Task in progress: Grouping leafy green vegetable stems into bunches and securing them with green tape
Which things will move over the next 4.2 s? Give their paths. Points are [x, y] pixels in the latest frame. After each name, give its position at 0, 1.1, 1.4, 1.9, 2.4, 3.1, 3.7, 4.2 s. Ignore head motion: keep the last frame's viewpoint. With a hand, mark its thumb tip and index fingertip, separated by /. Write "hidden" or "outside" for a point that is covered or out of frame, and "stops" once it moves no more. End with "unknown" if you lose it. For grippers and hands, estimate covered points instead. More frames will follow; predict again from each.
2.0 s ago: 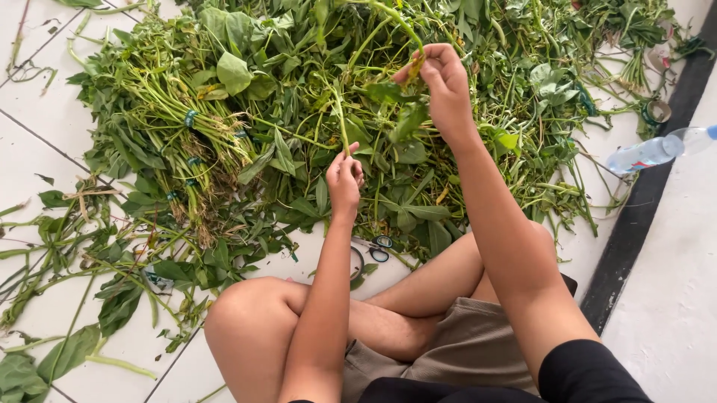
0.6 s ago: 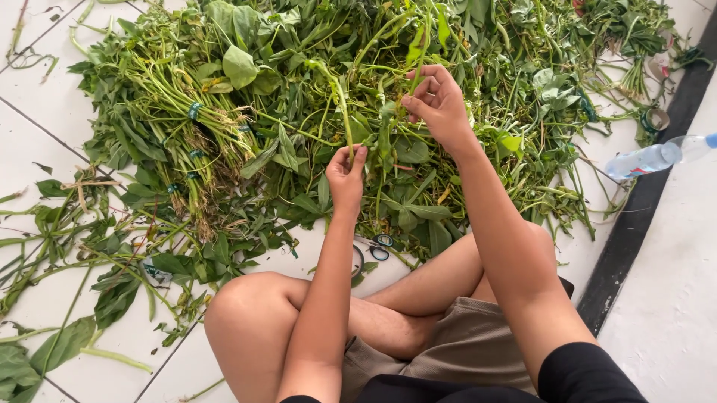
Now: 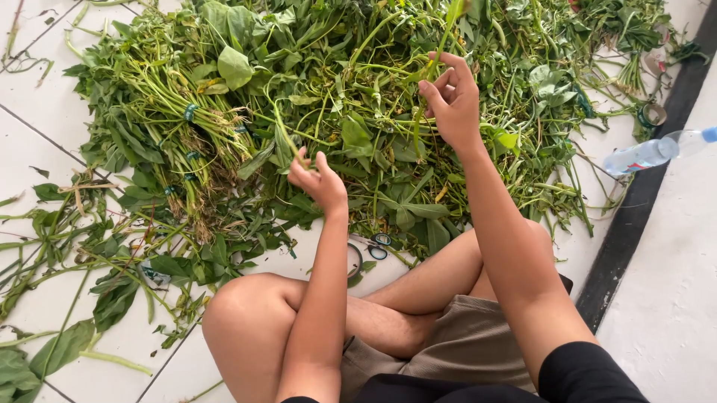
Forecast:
bunch of leafy green stems: [287, 137] [332, 133] [332, 130] [337, 129] [342, 122] [335, 123] [333, 122] [349, 119]
slender green stem: hidden hidden [388, 95] [384, 74] [357, 110] hidden hidden hidden
long leafy green stem: hidden hidden hidden hidden hidden [403, 113] [422, 72] [357, 88]
left hand: [319, 154]/[307, 147] [340, 155]/[352, 154] [343, 151]/[353, 151] [351, 151]/[359, 140] [350, 147]/[362, 160] [339, 147]/[355, 154] [338, 148]/[353, 154] [370, 147]/[375, 150]
right hand: [421, 84]/[432, 53] [404, 143]/[408, 133] [405, 113]/[411, 110] [385, 100]/[390, 93] [389, 117]/[387, 114] [420, 106]/[419, 110] [413, 81]/[416, 74] [364, 123]/[359, 104]

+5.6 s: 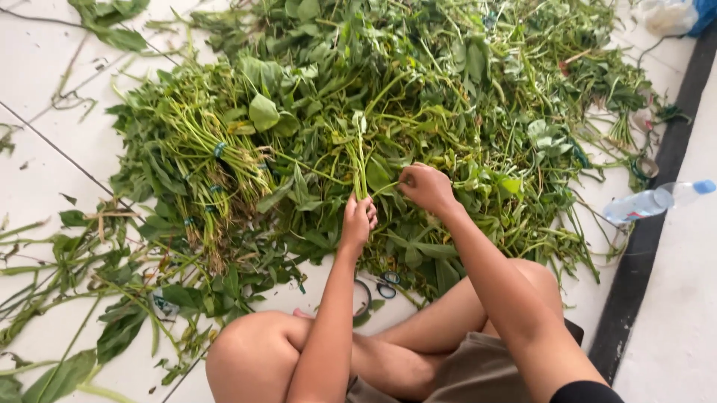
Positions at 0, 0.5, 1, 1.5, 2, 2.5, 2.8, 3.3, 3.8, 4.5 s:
bunch of leafy green stems: [360, 170] [356, 166] [362, 169] [355, 175] [356, 176] [354, 174] [348, 172] [371, 177] [321, 176] [355, 185]
arched green stem: [389, 186] [420, 116] [372, 165] hidden hidden hidden hidden hidden hidden hidden
stem with yellow-green leaves: hidden hidden hidden hidden [401, 144] [403, 150] [386, 139] [376, 167] hidden hidden
left hand: [367, 198]/[371, 201] [367, 189]/[370, 200] [380, 194]/[385, 207] [376, 198]/[376, 196] [370, 193]/[374, 199] [368, 190]/[372, 198] [360, 187]/[366, 196] [388, 202]/[388, 213] [336, 190]/[348, 199] [374, 211]/[377, 225]
right hand: [401, 188]/[404, 186] [427, 123]/[428, 126] [370, 180]/[379, 171] [434, 187]/[441, 180] [410, 150]/[414, 147] [410, 134]/[403, 131] [388, 159]/[389, 146] [366, 169]/[365, 156] [389, 155]/[387, 150] [396, 148]/[397, 136]

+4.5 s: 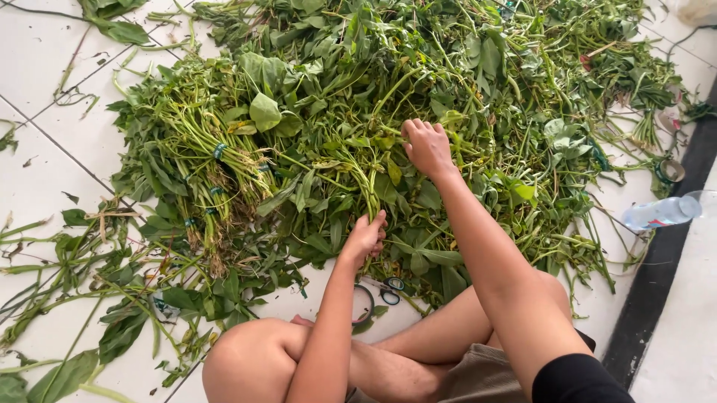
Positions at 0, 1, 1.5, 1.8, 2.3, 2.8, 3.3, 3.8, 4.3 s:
bunch of leafy green stems: [363, 185] [358, 169] [339, 166] [317, 165] [323, 163] [331, 162] [347, 163] [339, 166] [330, 170]
long stem with narrow leaves: [398, 132] [378, 106] [315, 128] hidden hidden hidden hidden hidden hidden
branching leafy stem: hidden hidden hidden hidden [404, 106] [426, 65] [377, 161] hidden hidden
left hand: [382, 211]/[384, 226] [364, 185]/[379, 198] [363, 187]/[372, 201] [340, 189]/[347, 199] [338, 188]/[348, 196] [346, 189]/[358, 194] [359, 188]/[368, 199] [357, 189]/[365, 199] [351, 189]/[360, 193]
right hand: [405, 146]/[406, 133] [379, 113]/[382, 107] [398, 133]/[399, 130] [403, 160]/[401, 157] [425, 105]/[425, 93] [499, 77]/[505, 60] [385, 191]/[381, 185] [386, 159]/[385, 162] [384, 155]/[386, 147]

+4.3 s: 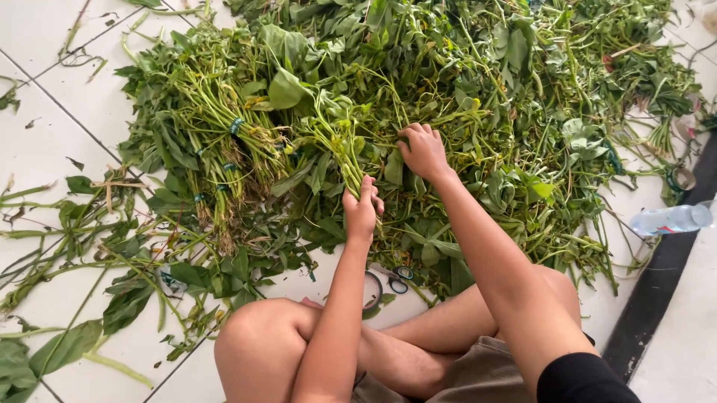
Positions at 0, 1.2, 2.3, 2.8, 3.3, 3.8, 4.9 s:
bunch of leafy green stems: [345, 157] [349, 159] [347, 157] [349, 156] [350, 155] [363, 154] [358, 161]
thin stem with small leaves: hidden hidden hidden [406, 137] [382, 140] [389, 161] [377, 176]
right hand: [399, 146]/[401, 137] [403, 184]/[413, 180] [406, 161]/[411, 161] [394, 158]/[397, 141] [381, 182]/[386, 153] [380, 192]/[386, 179] [380, 213]/[379, 196]

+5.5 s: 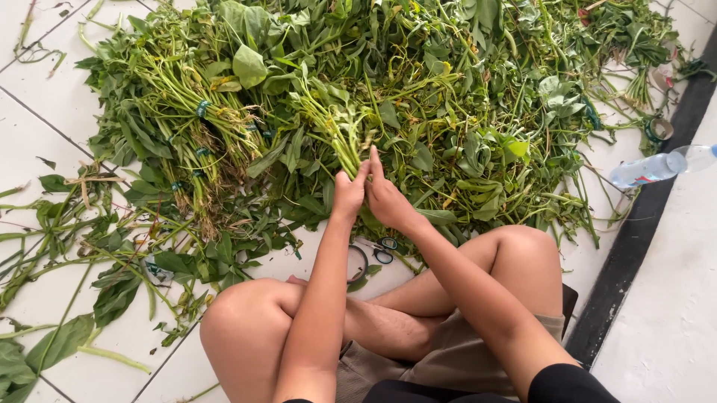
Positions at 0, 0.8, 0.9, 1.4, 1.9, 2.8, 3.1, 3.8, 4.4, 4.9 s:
bunch of leafy green stems: [342, 137] [316, 137] [314, 135] [316, 135] [337, 142] [314, 143] [319, 153] [309, 150] [308, 168] [381, 203]
thick long green stem: hidden [371, 91] [375, 77] [383, 102] [349, 127] hidden hidden hidden hidden hidden
light green leafy stem: hidden hidden hidden hidden hidden hidden [376, 133] [394, 125] [403, 179] [394, 197]
left hand: [367, 162]/[368, 168] [341, 157]/[345, 162] [340, 155]/[344, 160] [332, 152]/[345, 163] [370, 167]/[374, 175] [343, 164]/[346, 173] [346, 174]/[348, 183] [326, 169]/[331, 180] [322, 185]/[332, 197] [395, 208]/[399, 222]
right hand: [369, 186]/[372, 150] [374, 117]/[375, 111] [379, 105]/[380, 103] [385, 92]/[378, 85] [359, 141]/[348, 136] [390, 137]/[388, 126] [392, 139]/[392, 132] [434, 137]/[420, 129] [430, 166]/[422, 173] [396, 182]/[398, 183]

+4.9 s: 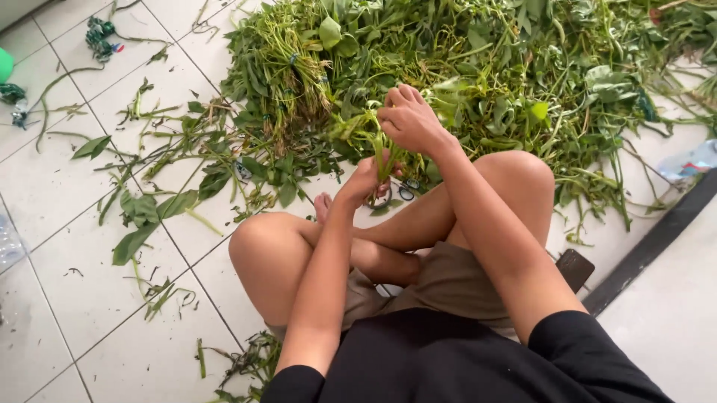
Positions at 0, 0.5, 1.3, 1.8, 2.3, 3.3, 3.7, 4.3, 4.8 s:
bunch of leafy green stems: [379, 143] [392, 134] [380, 33] outside [386, 47] [363, 94] [351, 97] [352, 114] [341, 117]
light green leafy stem: [383, 134] [397, 125] hidden hidden hidden hidden hidden hidden hidden
left hand: [386, 146]/[395, 166] [399, 138]/[412, 152] [397, 40]/[408, 56] [413, 15]/[418, 13] [406, 46]/[409, 70] [378, 115]/[383, 125] [368, 117]/[373, 126] [370, 133]/[378, 140] [358, 133]/[366, 139]
right hand: [385, 121]/[389, 124] [397, 119]/[391, 113] [485, 90]/[495, 19] [638, 62]/[636, 47] [468, 148]/[469, 133] [410, 158]/[408, 156] [407, 146]/[405, 140] [424, 120]/[431, 110] [398, 145]/[392, 138]

